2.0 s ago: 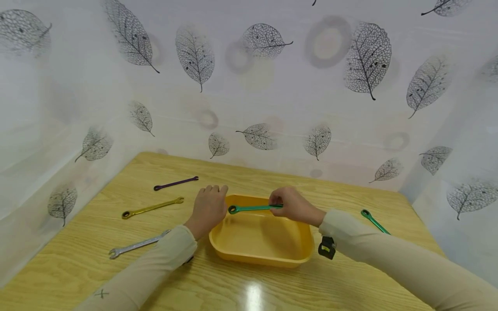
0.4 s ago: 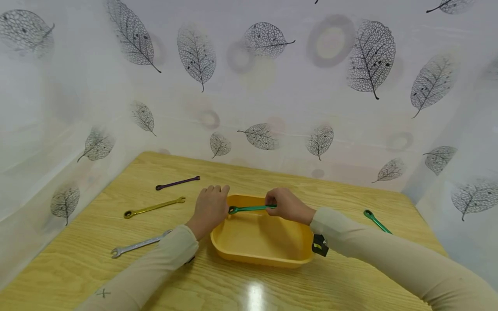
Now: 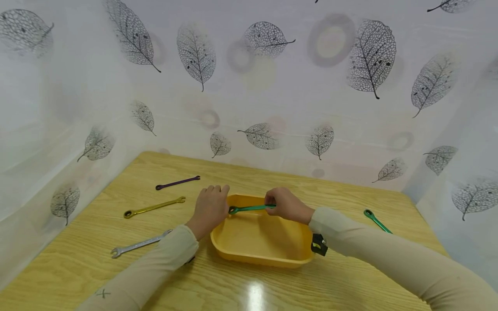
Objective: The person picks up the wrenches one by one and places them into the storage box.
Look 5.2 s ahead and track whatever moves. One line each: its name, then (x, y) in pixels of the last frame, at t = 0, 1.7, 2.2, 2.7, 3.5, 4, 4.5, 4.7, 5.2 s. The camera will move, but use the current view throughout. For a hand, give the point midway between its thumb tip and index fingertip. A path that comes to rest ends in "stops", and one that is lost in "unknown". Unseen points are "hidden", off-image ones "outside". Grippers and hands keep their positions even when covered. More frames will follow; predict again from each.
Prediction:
green ratchet wrench: (254, 208) hidden (254, 210) (255, 212) (258, 214) (259, 216) stops

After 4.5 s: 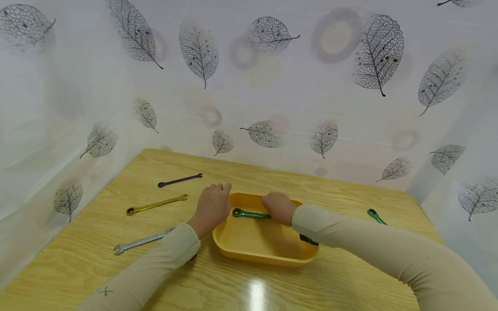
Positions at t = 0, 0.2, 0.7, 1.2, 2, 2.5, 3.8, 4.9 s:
right hand: (268, 210) (268, 210) (266, 211) (266, 213) (267, 213) (269, 213) (312, 201) (349, 204)

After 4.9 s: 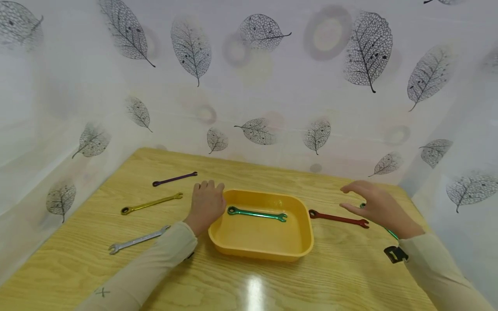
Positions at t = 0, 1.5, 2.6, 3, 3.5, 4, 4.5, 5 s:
right hand: (341, 199) (342, 220) (342, 221) (341, 221) (341, 221) (344, 221) stops

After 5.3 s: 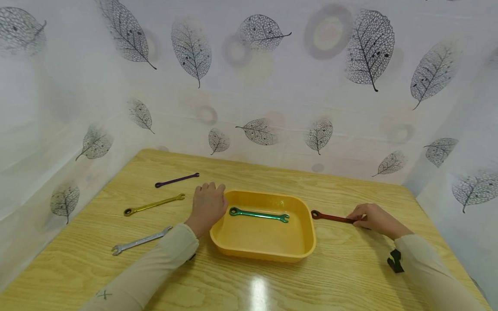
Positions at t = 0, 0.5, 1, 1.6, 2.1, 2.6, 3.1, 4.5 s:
red ratchet wrench: (340, 219) (339, 219) (339, 218) (340, 216) (341, 215) (341, 215) (342, 214) (353, 193)
right hand: (350, 223) (350, 223) (350, 223) (353, 222) (356, 220) (356, 219) (356, 218) (366, 200)

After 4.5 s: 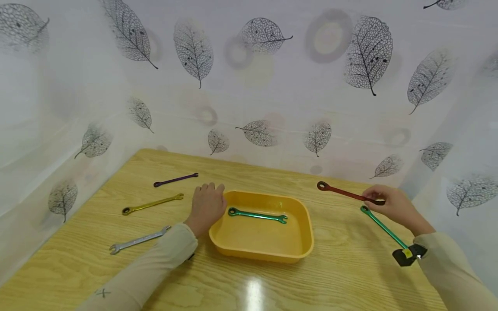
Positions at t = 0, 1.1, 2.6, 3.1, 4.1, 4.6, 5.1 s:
red ratchet wrench: (351, 194) (348, 185) (312, 191) (300, 194) (279, 203) (270, 205) (262, 207)
right hand: (364, 202) (361, 193) (330, 199) (318, 202) (298, 209) (288, 211) (281, 212)

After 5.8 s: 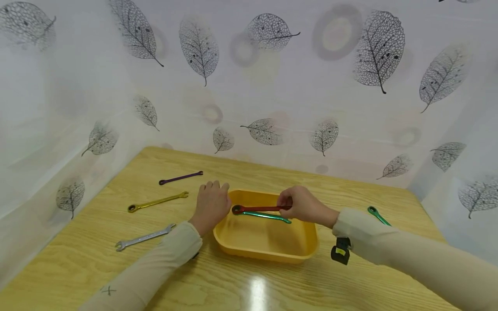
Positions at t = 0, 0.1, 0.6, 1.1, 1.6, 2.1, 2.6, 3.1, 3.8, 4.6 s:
red ratchet wrench: (262, 208) (261, 209) (257, 210) (254, 212) (252, 214) (251, 212) (250, 213) (253, 215) (257, 218) (258, 221)
right hand: (279, 212) (279, 212) (275, 212) (271, 214) (268, 215) (267, 214) (268, 214) (268, 217) (270, 220) (273, 218)

